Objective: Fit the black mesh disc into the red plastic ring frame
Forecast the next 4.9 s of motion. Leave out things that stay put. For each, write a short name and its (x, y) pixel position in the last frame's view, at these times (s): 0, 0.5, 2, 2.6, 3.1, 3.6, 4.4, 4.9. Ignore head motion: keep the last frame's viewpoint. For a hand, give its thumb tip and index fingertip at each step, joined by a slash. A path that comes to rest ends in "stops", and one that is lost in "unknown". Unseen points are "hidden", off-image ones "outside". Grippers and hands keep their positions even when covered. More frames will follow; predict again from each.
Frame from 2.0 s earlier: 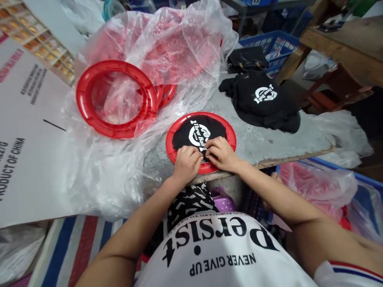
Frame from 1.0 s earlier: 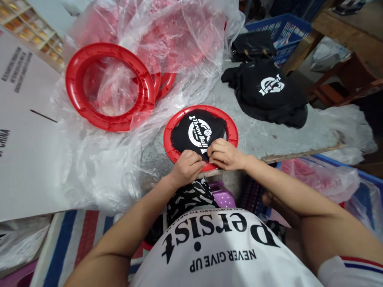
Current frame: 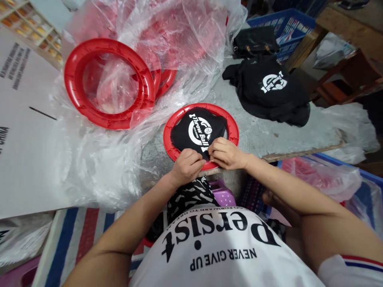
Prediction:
red plastic ring frame: (201, 136) (201, 137) (203, 154) stops
black mesh disc with white logo: (199, 132) (199, 132) (203, 149) stops
left hand: (203, 163)/(206, 165) (204, 165)/(208, 166) (193, 127)/(195, 127) (199, 118)/(199, 120) (197, 118)/(197, 121) (196, 117)/(197, 120) (196, 118)/(196, 121) (191, 123)/(191, 124)
right hand: (210, 160)/(212, 162) (210, 160)/(211, 163) (213, 132)/(210, 134) (203, 117)/(204, 118) (204, 118)/(206, 121) (204, 117)/(206, 121) (206, 118)/(205, 121) (205, 115)/(202, 115)

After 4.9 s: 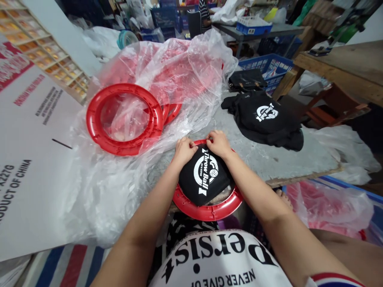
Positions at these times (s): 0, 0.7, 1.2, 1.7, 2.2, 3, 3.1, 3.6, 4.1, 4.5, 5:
red plastic ring frame: (207, 179) (208, 178) (208, 178) (208, 183) (211, 185) (211, 186) (211, 186) (212, 186) stops
black mesh disc with white logo: (205, 173) (206, 173) (206, 172) (206, 176) (209, 177) (208, 178) (208, 178) (211, 178) stops
left hand: (195, 147)/(195, 148) (192, 144)/(194, 147) (192, 145)/(194, 146) (197, 151)/(195, 151) (196, 152)/(197, 149) (195, 150)/(197, 152) (194, 149)/(196, 152) (188, 155)/(191, 154) (194, 153)/(195, 155) stops
right hand: (208, 140)/(205, 140) (201, 143)/(201, 145) (202, 141)/(202, 144) (207, 145)/(206, 146) (205, 145)/(202, 145) (203, 149)/(203, 152) (202, 149)/(202, 151) (209, 148)/(207, 149) (200, 151)/(202, 153) stops

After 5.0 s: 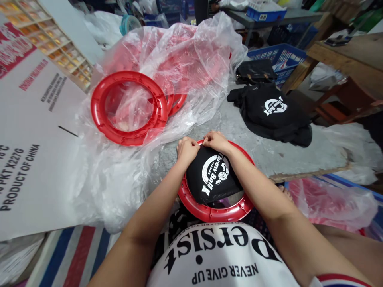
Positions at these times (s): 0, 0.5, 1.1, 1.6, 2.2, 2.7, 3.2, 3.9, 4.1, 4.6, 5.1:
red plastic ring frame: (217, 179) (216, 179) (216, 180) (217, 180) (215, 180) (214, 177) (208, 178) stops
left hand: (196, 145)/(198, 147) (196, 146)/(198, 148) (196, 145)/(198, 147) (196, 145)/(198, 147) (188, 147)/(194, 146) (192, 152)/(194, 151) (200, 145)/(204, 145) (205, 142)/(205, 144) stops
right hand: (204, 143)/(205, 146) (204, 143)/(206, 146) (204, 143)/(205, 146) (205, 144)/(205, 146) (208, 137)/(205, 135) (207, 132)/(209, 133) (208, 142)/(210, 145) (211, 143)/(213, 145) stops

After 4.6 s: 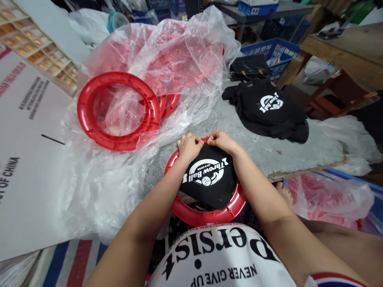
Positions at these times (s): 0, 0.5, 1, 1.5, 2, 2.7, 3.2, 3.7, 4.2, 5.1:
left hand: (201, 142)/(201, 144) (200, 142)/(201, 145) (199, 140)/(201, 143) (189, 148)/(190, 149) (204, 141)/(203, 145) (202, 141)/(203, 144) (201, 141)/(202, 144) (197, 140)/(200, 139) (186, 154)/(185, 152) (198, 153)/(198, 151)
right hand: (208, 144)/(211, 145) (209, 144)/(210, 142) (209, 140)/(210, 142) (209, 138)/(211, 140) (208, 143)/(211, 144) (209, 143)/(212, 144) (208, 143)/(212, 145) (209, 141)/(210, 143) (200, 139)/(200, 142) (207, 142)/(209, 145)

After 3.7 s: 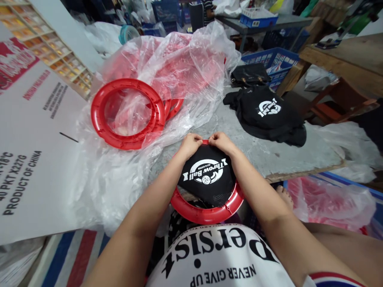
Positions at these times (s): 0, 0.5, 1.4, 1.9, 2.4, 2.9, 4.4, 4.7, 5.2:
left hand: (198, 141)/(201, 140) (188, 154)/(187, 153) (199, 154)/(199, 152) (201, 151)/(199, 150) (200, 146)/(199, 148) stops
right hand: (210, 143)/(210, 144) (201, 141)/(201, 143) (208, 144)/(209, 146) (211, 139)/(211, 142) (208, 145)/(209, 148) stops

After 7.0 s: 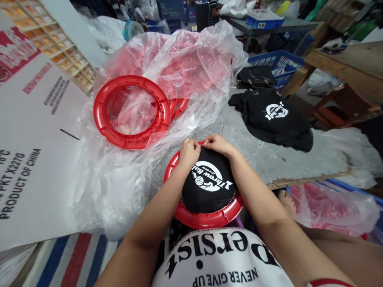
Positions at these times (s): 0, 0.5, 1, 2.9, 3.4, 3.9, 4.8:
red plastic ring frame: (205, 183) (204, 184) (204, 184) (212, 182) (210, 176) (217, 192) (209, 191)
black mesh disc with white logo: (208, 179) (208, 179) (208, 180) (215, 181) (212, 175) (217, 186) (212, 186)
left hand: (196, 147)/(198, 148) (196, 146)/(199, 147) (194, 146)/(198, 148) (212, 160)/(210, 157) (212, 152)/(211, 152) (208, 156)/(208, 159) (201, 152)/(203, 154)

